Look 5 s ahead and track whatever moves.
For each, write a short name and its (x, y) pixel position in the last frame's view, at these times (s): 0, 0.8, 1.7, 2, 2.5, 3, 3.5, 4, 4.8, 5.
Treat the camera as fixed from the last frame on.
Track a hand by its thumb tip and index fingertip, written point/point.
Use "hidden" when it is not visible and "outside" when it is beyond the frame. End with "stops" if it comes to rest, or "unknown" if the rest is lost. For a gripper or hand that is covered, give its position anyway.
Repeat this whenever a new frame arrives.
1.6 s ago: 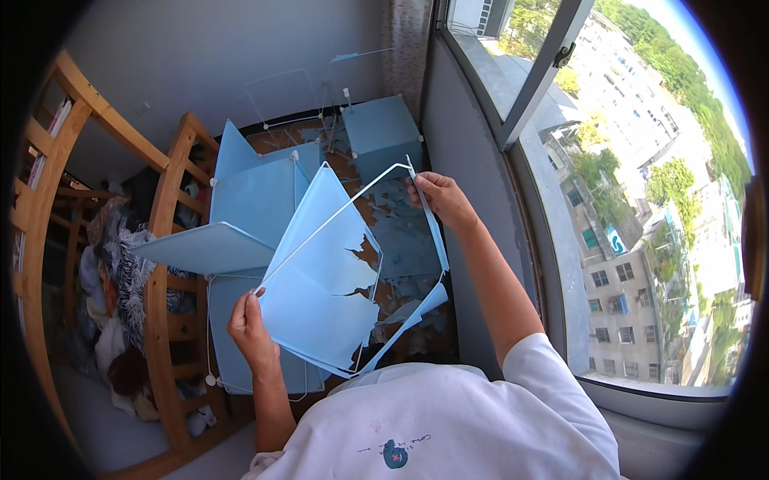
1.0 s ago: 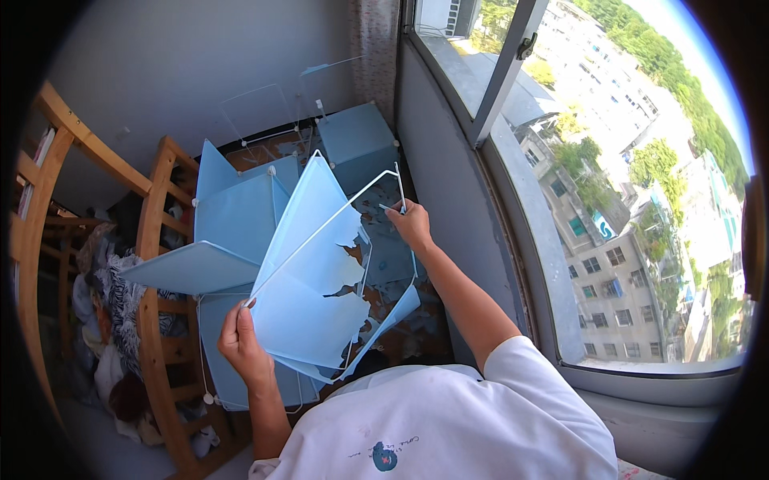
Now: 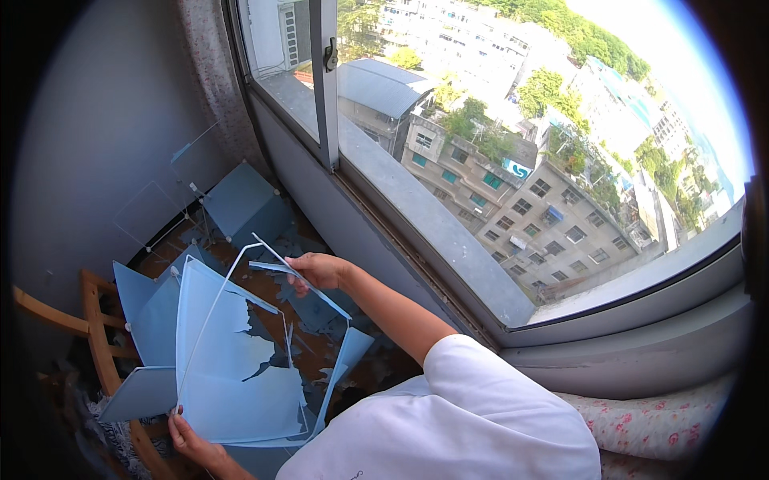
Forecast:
torn blue plastic panels with white wire frames: (246, 354) (237, 356) (212, 369) (211, 371) (212, 364) (217, 356) (178, 357) (186, 358) (203, 330) (197, 333)
short blue plastic strip: (276, 268) (320, 240) hidden hidden hidden hidden hidden hidden hidden hidden
left hand: (171, 417)/(178, 407) (176, 430)/(183, 420) (154, 445)/(160, 433) (155, 446)/(162, 435) (156, 443)/(163, 431) (158, 439)/(163, 425) (126, 442)/(128, 428) (126, 418)/(131, 406) (139, 400)/(141, 385) (133, 397)/(136, 383)
right hand: (284, 257)/(287, 282) (327, 229)/(318, 238) (262, 283)/(251, 273) (263, 282)/(264, 284) (281, 251)/(283, 261) (309, 226)/(307, 235) (278, 272)/(277, 266) (287, 287)/(300, 283) (298, 278)/(311, 283) (297, 278)/(310, 280)

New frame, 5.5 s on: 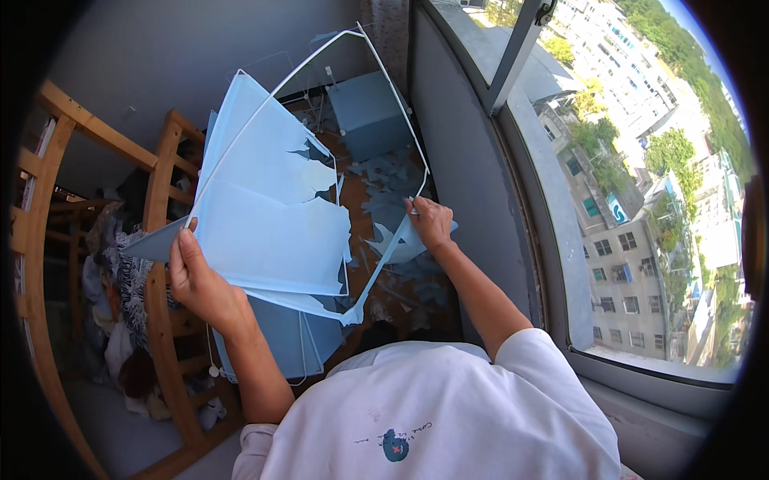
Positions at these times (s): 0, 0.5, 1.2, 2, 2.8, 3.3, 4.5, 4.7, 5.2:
torn blue plastic panels with white wire frames: (292, 202) (296, 202) (293, 199) (291, 190) (297, 195) (291, 189) (311, 185) (316, 184) (276, 182)
left hand: (182, 234)/(195, 220) (188, 226)/(203, 213) (186, 223)/(202, 210) (188, 212)/(203, 198) (193, 211)/(209, 197) (188, 203)/(202, 189) (203, 218)/(215, 203) (206, 221)/(216, 206) (172, 231)/(186, 213)
right hand: (409, 200)/(421, 210) (411, 203)/(419, 208) (403, 223)/(409, 222) (406, 216)/(412, 212) (394, 231)/(400, 220) (389, 232)/(389, 229) (439, 187)/(428, 185) (436, 195)/(431, 196) (432, 214)/(422, 218)

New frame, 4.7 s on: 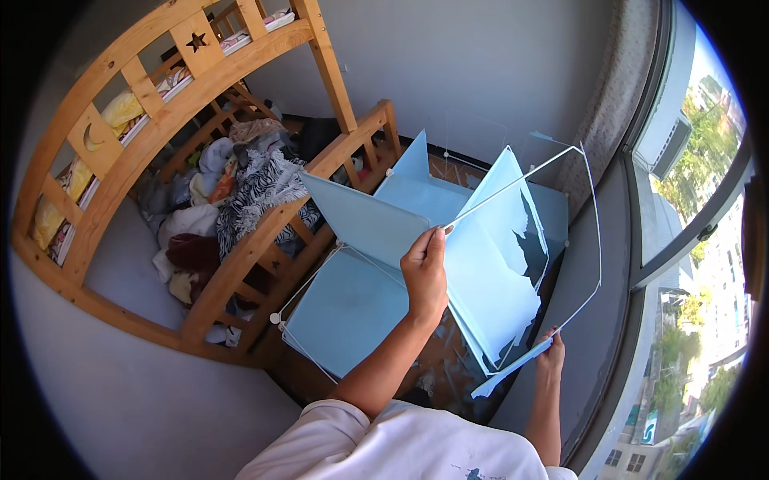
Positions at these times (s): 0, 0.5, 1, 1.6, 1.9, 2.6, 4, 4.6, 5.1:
torn blue plastic panels with white wire frames: (505, 264) (504, 249) (499, 259) (500, 255) (498, 255) (500, 257) (499, 248) (495, 252) (494, 268)
left hand: (438, 232)/(449, 227) (413, 217)/(426, 212) (411, 218)/(421, 214) (421, 216)/(427, 212) (421, 217)/(432, 213) (426, 216)/(436, 214) (428, 215)/(435, 208) (424, 210)/(435, 205) (415, 230)/(429, 229)
right hand: (559, 328)/(555, 326) (548, 340)/(537, 338) (528, 325)/(524, 333) (517, 327)/(516, 337) (513, 329)/(514, 342) (506, 333)/(501, 345) (481, 346)/(481, 349) (512, 344)/(517, 334) (533, 335)/(524, 330)

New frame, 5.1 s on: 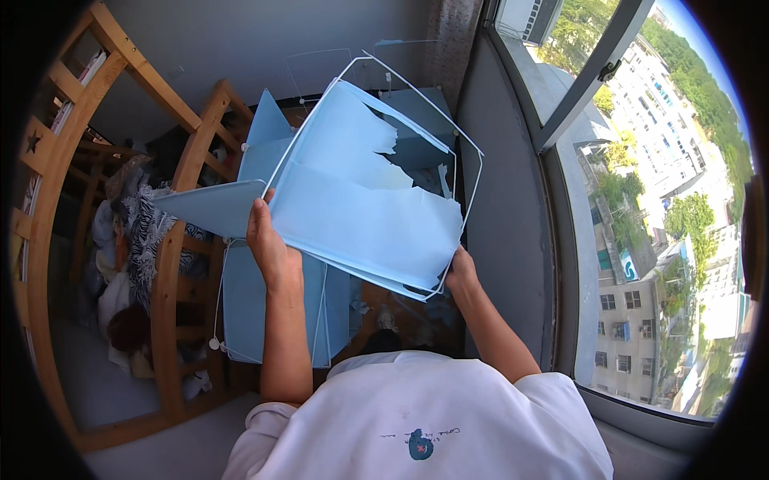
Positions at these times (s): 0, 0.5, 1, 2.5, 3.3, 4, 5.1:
torn blue plastic panels with white wire frames: (367, 192) (367, 191) (370, 191) (390, 242) (407, 258) (400, 257) (404, 299)
long jagged blue plastic strip: hidden hidden hidden hidden hidden (427, 207) (435, 238)
left hand: (254, 199)/(272, 190) (251, 207)/(267, 199) (242, 209)/(257, 197) (348, 189)/(355, 191) (384, 211)/(383, 205) (382, 229)/(383, 220) (379, 272)/(372, 279)
right hand: (450, 237)/(438, 236) (450, 239)/(450, 247) (463, 225)/(453, 233) (425, 260)/(425, 253) (457, 246)/(458, 235) (401, 228)/(411, 217) (476, 205)/(469, 219)

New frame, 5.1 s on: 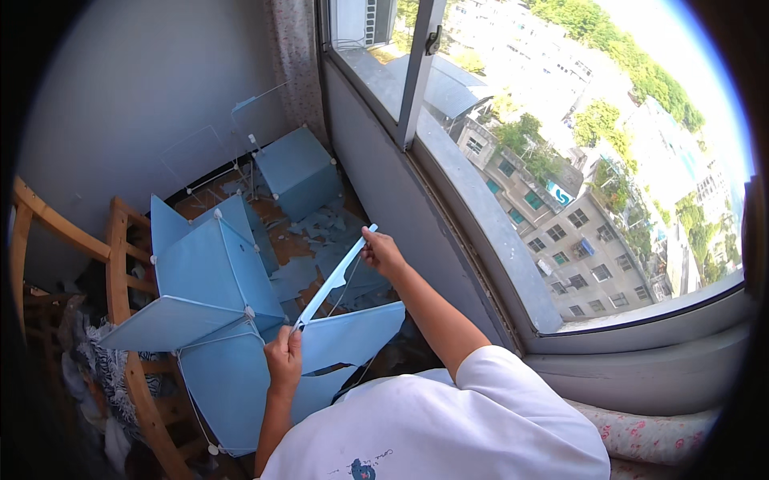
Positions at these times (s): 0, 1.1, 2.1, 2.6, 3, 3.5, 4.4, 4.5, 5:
torn blue plastic panels with white wire frames: (336, 342) (336, 339) (329, 325) (334, 326) (326, 322) (320, 318) (326, 312) (314, 314) (328, 293)
long jagged blue plastic strip: (336, 276) (326, 299) (294, 324) (283, 315) (374, 154) hidden hidden hidden hidden
left hand: (297, 331)/(296, 339) (312, 336)/(306, 316) (321, 299)/(318, 287) (319, 291)/(315, 288) (306, 299)/(302, 301) (280, 292)/(281, 302) (305, 290)/(305, 295) (295, 289)/(299, 293) (262, 278)/(281, 281)
right hand: (365, 226)/(365, 242) (353, 229)/(355, 241) (307, 262)/(325, 262) (311, 306)/(305, 282) (366, 192)/(361, 198) (310, 291)/(311, 280) (338, 278)/(338, 257) (349, 277)/(353, 257) (323, 345)/(326, 324)

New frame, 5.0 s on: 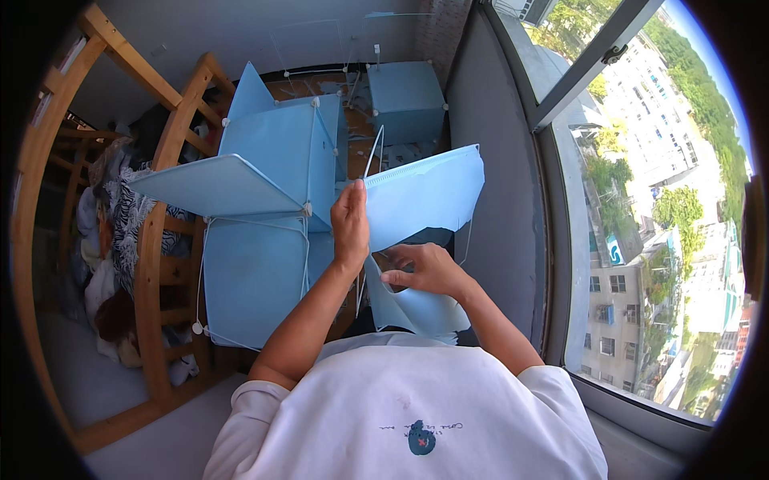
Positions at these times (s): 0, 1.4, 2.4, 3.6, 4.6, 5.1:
torn blue plastic panels with white wire frames: (415, 228) (414, 198) (425, 201) (426, 193) (425, 213) (426, 211)
left hand: (355, 181)/(372, 193) (356, 129)/(359, 145) (354, 121)/(357, 134) (384, 211)/(376, 204) (389, 200)/(387, 206) (388, 205)/(387, 217)
right hand: (383, 276)/(390, 256) (374, 222)/(393, 219) (388, 198)/(399, 198) (447, 128)/(453, 138) (406, 208)/(412, 179) (406, 206)/(402, 195)

